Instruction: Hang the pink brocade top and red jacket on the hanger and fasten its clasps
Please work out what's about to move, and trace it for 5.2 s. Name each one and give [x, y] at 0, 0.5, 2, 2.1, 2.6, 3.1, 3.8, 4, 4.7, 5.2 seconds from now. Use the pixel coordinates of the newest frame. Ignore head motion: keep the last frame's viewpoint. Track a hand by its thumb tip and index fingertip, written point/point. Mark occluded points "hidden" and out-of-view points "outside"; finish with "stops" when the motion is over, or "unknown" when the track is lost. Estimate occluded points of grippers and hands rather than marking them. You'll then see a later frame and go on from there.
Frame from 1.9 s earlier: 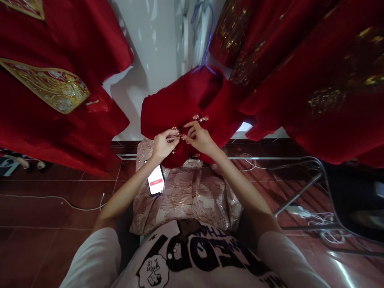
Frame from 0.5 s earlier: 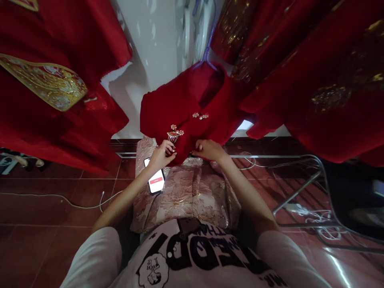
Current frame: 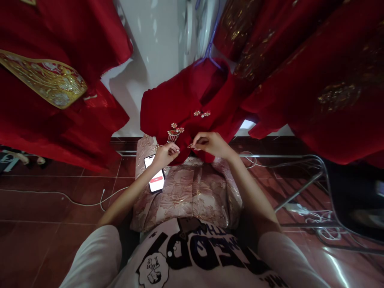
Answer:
left hand: [177, 154]/[178, 151] [178, 151]/[176, 148] [181, 155]/[180, 155] [181, 154]/[180, 154] [183, 150]/[180, 144] [178, 130]/[176, 130] [171, 126]/[176, 131] [176, 129]/[176, 130] [176, 129]/[177, 130] [184, 129]/[184, 132]
right hand: [192, 147]/[193, 146] [185, 151]/[179, 151] [199, 151]/[205, 147] [199, 152]/[205, 147] [198, 150]/[204, 148] [198, 151]/[198, 148] [199, 150]/[196, 147] stops

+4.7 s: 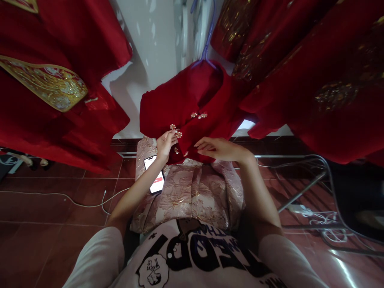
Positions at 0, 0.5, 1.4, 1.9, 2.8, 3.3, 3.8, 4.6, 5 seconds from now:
red jacket with jeweled clasps: [188, 108] [188, 108] [190, 98] [192, 95] [194, 105] [151, 148] stops
pink brocade top: [187, 190] [187, 190] [187, 190] [187, 190] [190, 175] stops
left hand: [175, 130]/[176, 131] [183, 130]/[183, 133] [202, 114]/[204, 113] [178, 112]/[173, 113] [152, 105]/[149, 99] [151, 94]/[145, 101] [155, 119]/[149, 122] [186, 129]/[183, 130] [186, 131]/[182, 132]
right hand: [198, 153]/[195, 149] [198, 153]/[194, 150] [223, 94]/[221, 83] [205, 104]/[223, 95] [230, 113]/[243, 111] [256, 100]/[246, 99] [248, 126]/[245, 129] [266, 114]/[267, 113] [268, 104]/[268, 102]

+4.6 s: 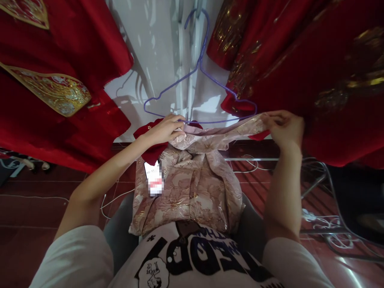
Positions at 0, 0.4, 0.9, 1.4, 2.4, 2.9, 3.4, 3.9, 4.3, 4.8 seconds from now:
red jacket with jeweled clasps: [151, 152] [151, 152] [151, 152] [151, 152] [150, 147] [146, 141] [157, 113] [157, 117] [158, 116] [153, 117]
left hand: [184, 133]/[182, 134] [184, 135]/[181, 136] [165, 110]/[163, 114] [135, 108]/[134, 116] [156, 130]/[151, 122] [144, 115]/[144, 117] [167, 77]/[164, 84] [168, 89]/[159, 92] [163, 91]/[156, 95] [166, 89]/[162, 99]
right hand: [260, 118]/[261, 117] [261, 109]/[262, 107] [233, 94]/[231, 94] [233, 95]/[230, 95] [235, 99]/[233, 103] [236, 100]/[235, 104] [237, 103]/[243, 109] [191, 111]/[189, 111] [190, 120]/[182, 117] [186, 113]/[181, 113]

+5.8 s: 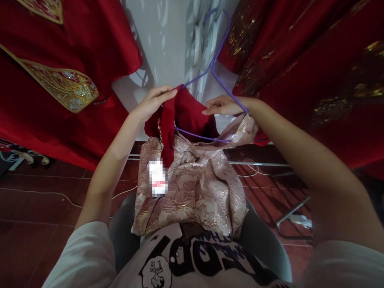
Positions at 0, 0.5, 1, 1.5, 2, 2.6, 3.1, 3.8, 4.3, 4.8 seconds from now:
red jacket with jeweled clasps: [183, 116] [193, 112] [203, 111] [205, 115] [200, 115] [195, 112] stops
left hand: [178, 90]/[171, 100] [180, 88]/[173, 98] [184, 91]/[177, 103] [183, 94]/[176, 105] [181, 94]/[175, 105] [199, 118]/[192, 123] [193, 117]/[195, 120] [196, 133]/[196, 134] [201, 133]/[198, 134] [200, 134]/[199, 137]
right hand: [201, 117]/[209, 117] [228, 92]/[226, 88] [285, 93]/[279, 83] [269, 120]/[280, 114] [213, 124]/[220, 121] [201, 128]/[213, 126] [203, 125]/[205, 120] [204, 130]/[206, 124] [204, 129]/[206, 124] [202, 134]/[209, 122]

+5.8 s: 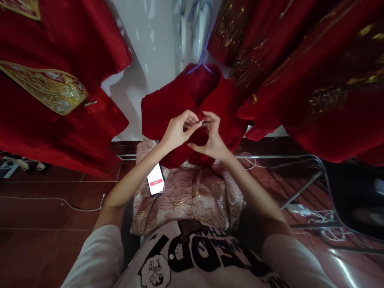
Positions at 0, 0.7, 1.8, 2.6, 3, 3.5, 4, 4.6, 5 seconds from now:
left hand: [200, 125]/[198, 123] [175, 137]/[178, 133] [174, 140]/[176, 134] [173, 138]/[176, 136] [176, 140]/[178, 137] [173, 145]/[173, 143] [170, 155]/[173, 150] [169, 150]/[169, 152] [162, 147]/[165, 141]
right hand: [190, 143]/[202, 114] [244, 112]/[254, 97] [178, 139]/[181, 128] [181, 136]/[181, 128] [180, 137]/[181, 132] [184, 140]/[185, 138] [189, 157]/[190, 154] [191, 160]/[195, 156] [192, 160]/[196, 155]

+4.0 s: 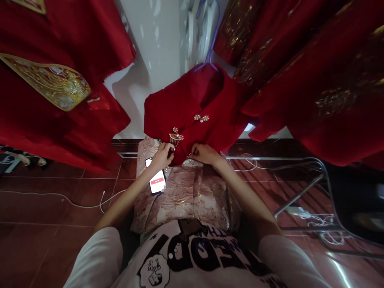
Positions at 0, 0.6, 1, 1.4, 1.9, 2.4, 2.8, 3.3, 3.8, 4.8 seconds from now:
left hand: [171, 154]/[174, 149] [171, 149]/[171, 151] [164, 146]/[167, 140] [170, 154]/[173, 152] [177, 158]/[178, 155] [180, 155]/[177, 154] [180, 154]/[178, 150] [177, 155]/[183, 149] [181, 156]/[181, 155] [179, 131]/[178, 134]
right hand: [190, 157]/[192, 154] [193, 159]/[197, 156] [194, 159]/[198, 155] [195, 158]/[199, 154] [183, 153]/[183, 153] [182, 153]/[182, 153] [187, 155]/[186, 148] [199, 155]/[197, 149] [186, 155]/[186, 154] [192, 163]/[195, 160]

